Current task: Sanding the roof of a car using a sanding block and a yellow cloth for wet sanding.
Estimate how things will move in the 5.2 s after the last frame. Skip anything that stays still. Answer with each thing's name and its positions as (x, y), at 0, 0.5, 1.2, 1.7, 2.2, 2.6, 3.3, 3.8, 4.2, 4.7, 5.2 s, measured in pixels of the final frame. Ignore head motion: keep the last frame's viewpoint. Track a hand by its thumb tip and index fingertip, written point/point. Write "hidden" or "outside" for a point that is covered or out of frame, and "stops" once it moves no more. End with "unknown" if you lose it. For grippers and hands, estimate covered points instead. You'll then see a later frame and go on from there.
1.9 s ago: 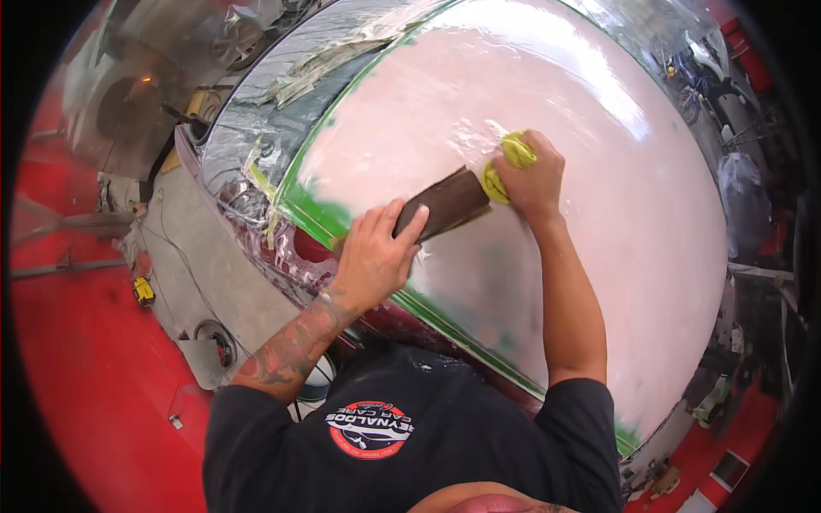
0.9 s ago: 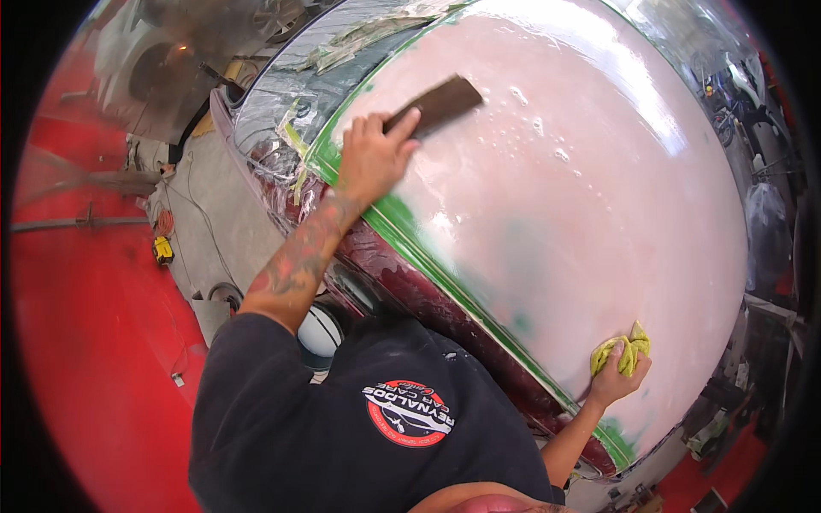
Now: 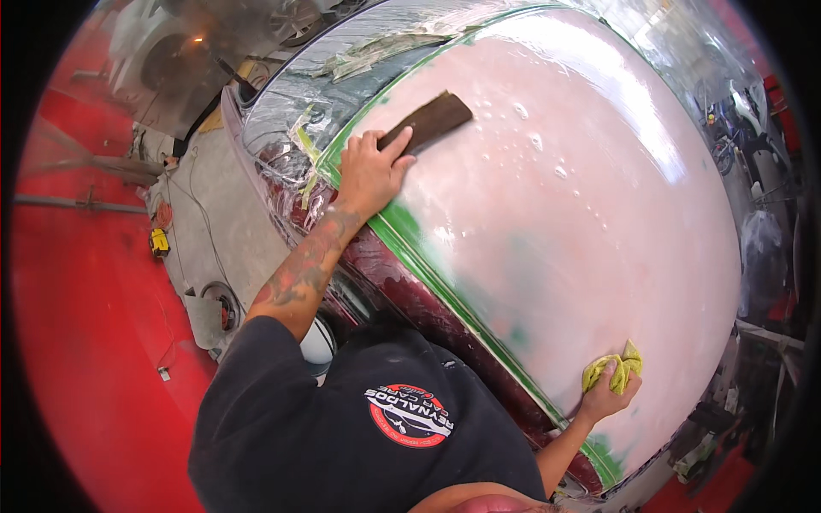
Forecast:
dark sanding block with sandpaper: (416, 130) (383, 98) (484, 245) (507, 277) (463, 181) (470, 131) (486, 66) (501, 57) (540, 137) (549, 79) (562, 58)
yellow cloth: (613, 369) (614, 365) (614, 371) (614, 372) (611, 375) (607, 376) (606, 380) (604, 384) (604, 383) (603, 376) (602, 375)
left hand: (403, 150)/(402, 121) (387, 130)/(383, 105) (458, 255)/(476, 222) (479, 284)/(506, 257) (446, 189)/(459, 158) (439, 154)/(451, 123) (470, 83)/(475, 58) (484, 71)/(489, 49) (511, 135)/(530, 112) (527, 95)/(534, 74) (552, 76)/(553, 58)
right hand: (615, 361)/(622, 370) (614, 361)/(622, 368) (616, 365)/(622, 374) (614, 364)/(620, 373) (611, 369)/(618, 376) (607, 369)/(617, 375) (607, 374)/(615, 380) (602, 380)/(612, 385) (602, 377)/(612, 382) (596, 374)/(608, 380) (596, 372)/(608, 377)

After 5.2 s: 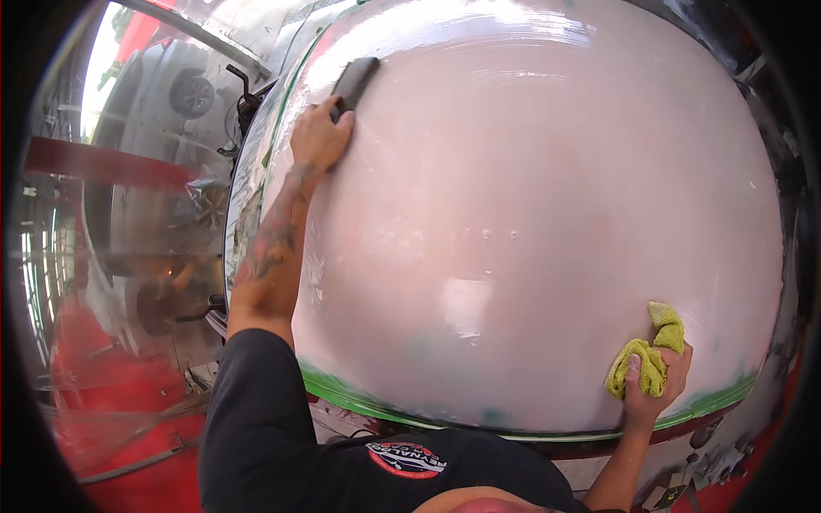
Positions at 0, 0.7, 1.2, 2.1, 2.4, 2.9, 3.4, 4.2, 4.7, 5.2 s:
dark sanding block with sandpaper: (348, 92) (389, 147) (338, 129) (301, 122) (289, 115) (316, 184) (345, 286) (271, 246) (357, 241) (456, 306)
left hand: (357, 119)/(344, 100) (374, 169)/(365, 139) (330, 145)/(320, 124) (300, 134)/(290, 125) (289, 128)/(280, 120) (312, 214)/(301, 185) (338, 304)/(324, 270) (284, 274)/(268, 254) (350, 280)/(337, 247) (434, 332)/(434, 292)
right hand: (635, 360)/(654, 355) (642, 365)/(659, 360) (644, 366)/(662, 360) (642, 361)/(660, 354) (645, 363)/(662, 356) (644, 361)/(661, 355) (646, 357)/(663, 352) (645, 345)/(662, 342) (640, 353)/(660, 347) (638, 351)/(660, 346)

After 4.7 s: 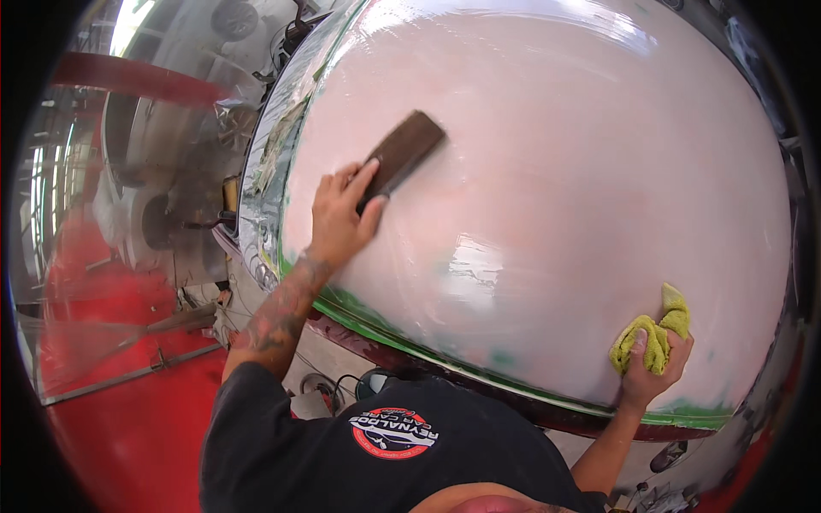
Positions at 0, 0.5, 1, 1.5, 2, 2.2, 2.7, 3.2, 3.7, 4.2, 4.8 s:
dark sanding block with sandpaper: (391, 162) (479, 240) (556, 209) (554, 87) (486, 7) (623, 154) (440, 10) (420, 13) (658, 153) (430, 19) (358, 38)
yellow cloth: (650, 337) (650, 333) (649, 334) (647, 334) (649, 349) stops
left hand: (376, 199)/(371, 163) (452, 262)/(462, 220) (524, 216)/(541, 176) (543, 115)/(547, 84) (497, 29)/(484, 11) (600, 158)/(613, 127) (453, 24)/(440, 13) (423, 23)/(412, 15) (647, 163)/(651, 146) (434, 36)/(425, 25) (363, 43)/(354, 33)
right hand: (641, 331)/(660, 330) (640, 328)/(660, 329) (638, 329)/(658, 330) (636, 330)/(657, 330) (646, 353)/(667, 351) (649, 356)/(670, 354) (647, 356)/(668, 351) (646, 365)/(668, 359) (651, 360)/(670, 354) stops

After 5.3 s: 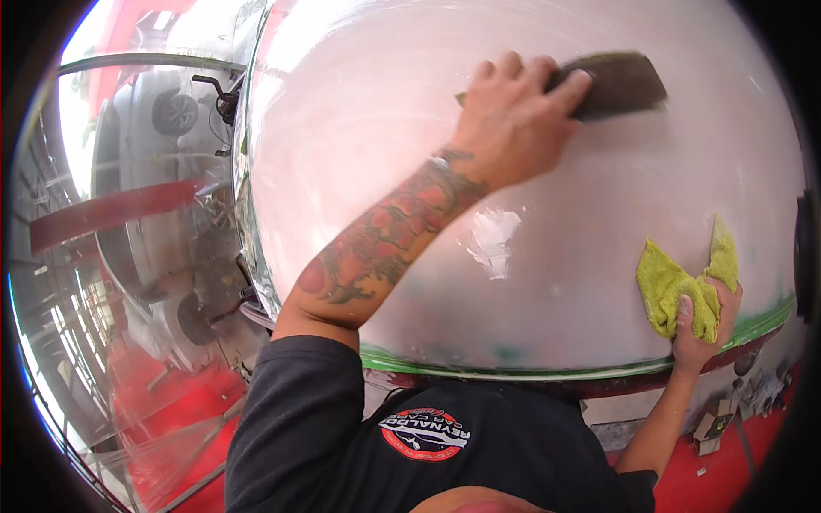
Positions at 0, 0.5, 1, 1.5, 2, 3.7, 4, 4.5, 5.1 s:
dark sanding block with sandpaper: (580, 90) (350, 32) (276, 69) (603, 170) (326, 102) (411, 264) (248, 129) (306, 227) (302, 256)
left hand: (552, 107)/(567, 67) (362, 58)/(347, 41) (286, 82)/(273, 76) (571, 198)/(593, 146) (340, 130)/(317, 110) (397, 294)/(384, 257) (256, 146)/(244, 140) (308, 257)/(288, 230) (305, 278)/(284, 255)
right hand: (684, 294)/(707, 280) (680, 287)/(703, 274) (687, 293)/(708, 280) (681, 285)/(706, 272) (678, 282)/(702, 270) (692, 280)/(710, 269) (690, 282)/(708, 272) (696, 282)/(712, 271) (698, 281)/(713, 269)

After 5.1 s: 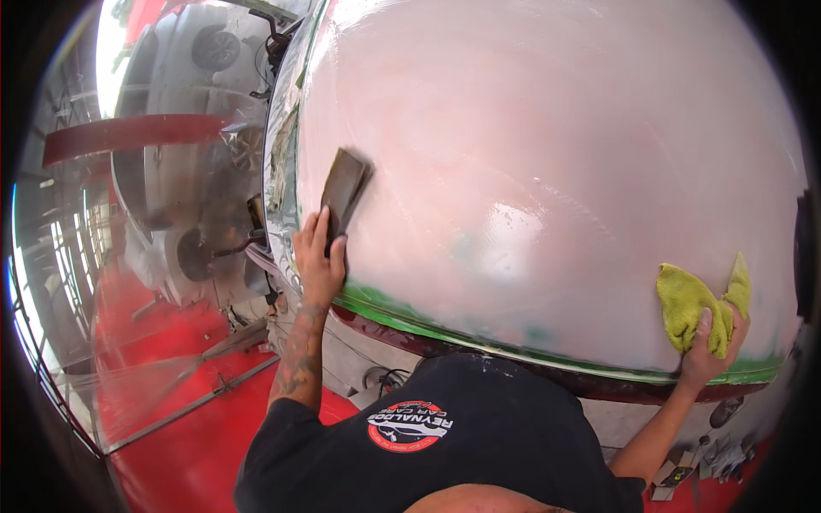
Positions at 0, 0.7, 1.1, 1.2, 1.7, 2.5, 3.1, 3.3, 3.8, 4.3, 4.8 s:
dark sanding block with sandpaper: (339, 203) (331, 105) (334, 99) (331, 39) (333, 218) (347, 190) (334, 21) (350, 93) (348, 56) (431, 219) outside
left hand: (336, 226)/(321, 198) (328, 138)/(319, 114) (329, 129)/(321, 102) (324, 63)/(317, 46) (334, 239)/(318, 210) (344, 223)/(332, 192) (329, 37)/(318, 29) (344, 126)/(333, 99) (337, 84)/(331, 58) (409, 251)/(408, 214) (377, 6)/outside

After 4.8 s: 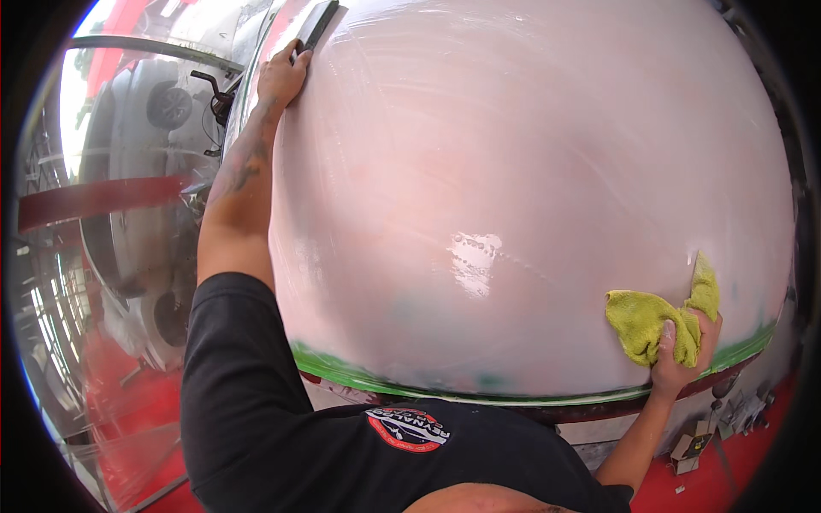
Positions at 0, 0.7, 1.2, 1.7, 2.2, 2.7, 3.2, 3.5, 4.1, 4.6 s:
dark sanding block with sandpaper: (309, 36) (434, 125) (534, 179) (446, 2) (386, 12) (408, 15) (488, 78) (485, 114) (528, 206) (262, 233)
yellow cloth: (663, 321) (664, 317) (665, 310) (676, 324) (676, 318) (679, 315) (679, 305) (683, 306) (683, 298) (685, 297)
left hand: (309, 59)/(299, 44) (402, 157)/(408, 115) (502, 218)/(524, 171) (437, 26)/(426, 3) (390, 26)/(376, 22) (414, 39)/(399, 30) (490, 117)/(475, 84) (478, 152)/(471, 111) (516, 245)/(514, 200) (282, 251)/(260, 238)
right hand: (669, 321)/(689, 310) (668, 317)/(688, 308) (671, 311)/(691, 306) (674, 319)/(693, 311) (668, 314)/(690, 307) (677, 312)/(695, 304) (676, 300)/(693, 294) (683, 302)/(699, 296) (686, 292)/(700, 288) (690, 288)/(706, 282)

